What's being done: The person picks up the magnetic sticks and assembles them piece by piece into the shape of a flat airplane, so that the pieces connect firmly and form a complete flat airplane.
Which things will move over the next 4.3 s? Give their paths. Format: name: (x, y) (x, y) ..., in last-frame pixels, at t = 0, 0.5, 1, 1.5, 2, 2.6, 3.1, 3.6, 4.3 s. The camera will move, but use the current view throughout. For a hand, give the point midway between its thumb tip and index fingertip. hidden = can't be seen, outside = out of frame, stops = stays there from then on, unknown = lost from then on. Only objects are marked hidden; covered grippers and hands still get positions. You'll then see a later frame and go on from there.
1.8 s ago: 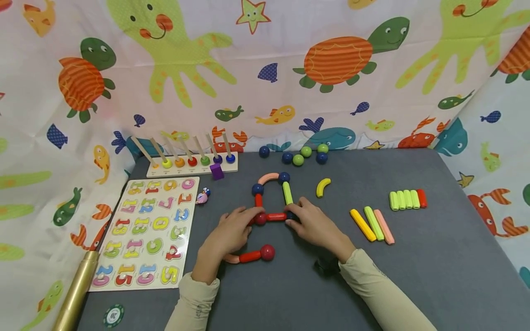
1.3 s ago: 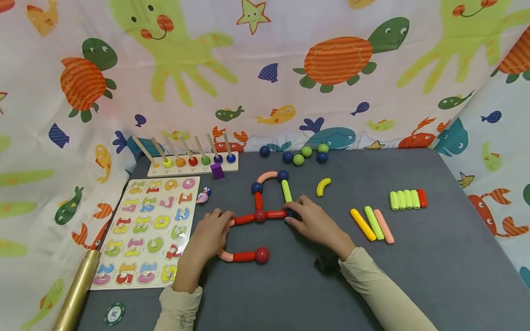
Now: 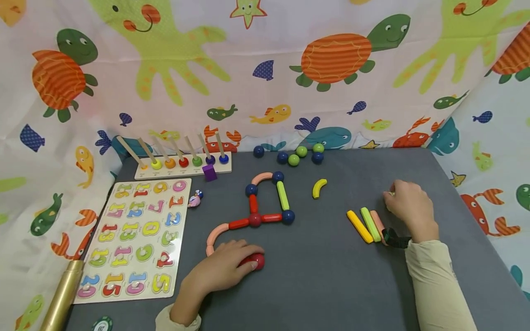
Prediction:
short light green magnetic stick: (388, 201) (385, 200) (316, 226) (264, 282) (259, 280) stops
left hand: (263, 259) (261, 261) (259, 258) (260, 256) (259, 255) (260, 256) (263, 257) (262, 257) (241, 261)
right hand: (386, 194) (385, 205) (316, 229) (266, 282) (270, 256) (275, 178) (256, 160) (256, 158) (272, 169)

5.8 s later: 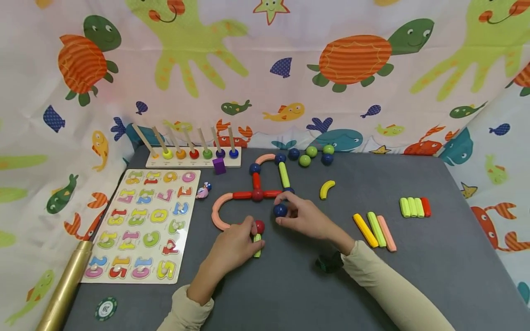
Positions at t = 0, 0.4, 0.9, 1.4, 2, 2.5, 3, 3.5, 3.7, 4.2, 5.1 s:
dark blue magnetic ball: (280, 211) (273, 261) (262, 263) (263, 265) (263, 265) (263, 265) (263, 265) (263, 265) hidden hidden hidden
curved yellow magnetic stick: (326, 188) (326, 188) (326, 188) (328, 187) (312, 197) (286, 254) (280, 276) (283, 277) stops
dark blue magnetic ball: (293, 154) (293, 154) (293, 154) (293, 154) (293, 154) (293, 154) (293, 154) (293, 154) (293, 154) (293, 154) (296, 166)
left hand: (262, 237) (261, 234) (263, 238) (264, 242) (265, 249) (265, 249) (263, 248) (265, 245) (278, 257) (288, 280) (288, 277)
right hand: (278, 213) (272, 259) (267, 264) (317, 203) (315, 207) (295, 256) (289, 276) (333, 226) (359, 221) (335, 193) (294, 168)

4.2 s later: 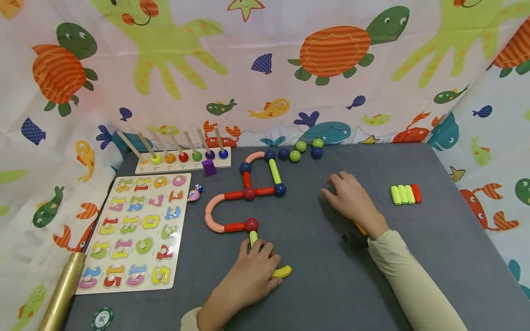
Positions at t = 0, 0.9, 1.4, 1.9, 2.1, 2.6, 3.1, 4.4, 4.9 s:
dark blue magnetic ball: (283, 154) (282, 163) (295, 239) (285, 264) stops
long yellow magnetic stick: (361, 228) (361, 228) (361, 228) (361, 228) (350, 211) (315, 223) (289, 242) stops
dark blue magnetic ball: (316, 154) (316, 154) (316, 154) (316, 154) (316, 154) (316, 154) (316, 154) (320, 158) (294, 202)
left hand: (282, 276) (283, 273) (283, 268) (284, 270) (283, 271) (284, 272) (282, 275) (284, 275) (306, 262)
right hand: (325, 187) (284, 164) (295, 239) (319, 228) (350, 220) (316, 224) (290, 242) (322, 162) (293, 200)

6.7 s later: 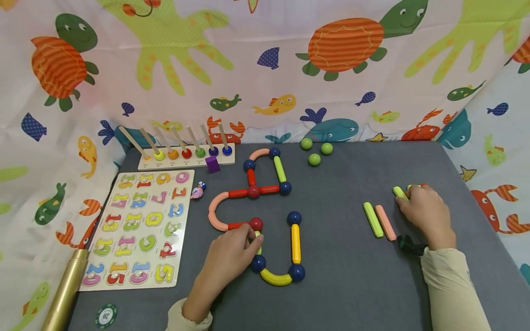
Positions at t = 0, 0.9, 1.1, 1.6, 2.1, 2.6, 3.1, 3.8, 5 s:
short light green magnetic stick: (400, 194) (280, 212) (279, 218) (272, 225) stops
long light green magnetic stick: (373, 220) (373, 220) (373, 220) (373, 220) (373, 220) (375, 227) (347, 205) (309, 206) (314, 226)
left hand: (261, 240) (258, 248) (258, 249) (259, 248) (260, 245) (260, 245) (260, 247) stops
right hand: (400, 200) (283, 215) (282, 221) (276, 226) (281, 222) (361, 201) (343, 189) (316, 192) (329, 220)

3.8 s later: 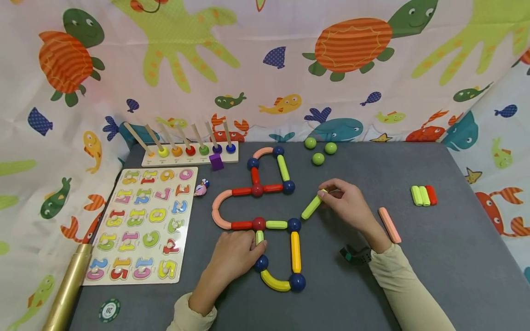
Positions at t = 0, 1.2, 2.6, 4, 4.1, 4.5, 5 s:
long light green magnetic stick: (312, 206) (317, 226) (320, 223) (322, 223) (326, 223) (322, 224) (316, 209)
long pink magnetic stick: (389, 225) (389, 225) (354, 199) (310, 183) (310, 183) (310, 183) (310, 192)
green magnetic ball: (318, 159) (318, 159) (318, 159) (331, 172) (335, 175) (334, 182) (333, 196)
left hand: (261, 248) (261, 248) (261, 247) (316, 230) (324, 233) (327, 238) (322, 225)
right hand: (320, 192) (332, 220) (352, 186) (329, 169) (332, 173) (331, 180) (332, 194)

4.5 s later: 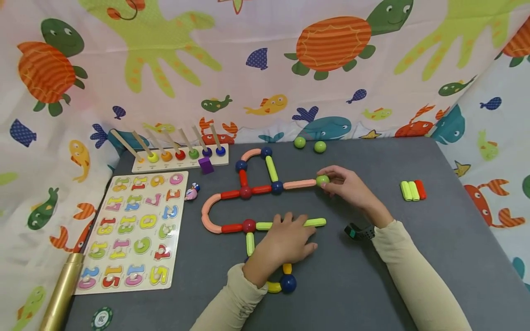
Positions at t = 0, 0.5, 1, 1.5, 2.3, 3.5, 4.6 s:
long light green magnetic stick: (313, 222) (306, 209) (306, 210) (305, 211) (306, 210) hidden (306, 210)
long pink magnetic stick: (300, 184) (300, 192) stops
green magnetic ball: (323, 181) (322, 195) (321, 201) stops
short light green magnetic stick: (406, 190) (406, 190) (406, 190) (405, 187) (339, 195) (333, 190) (333, 190)
short light green magnetic stick: (414, 190) (414, 190) (414, 190) (414, 190) (414, 190) hidden (338, 205)
left hand: (317, 237) (312, 225) stops
right hand: (320, 179) (321, 193) (329, 191) (402, 187) (340, 197) (408, 193) (340, 206)

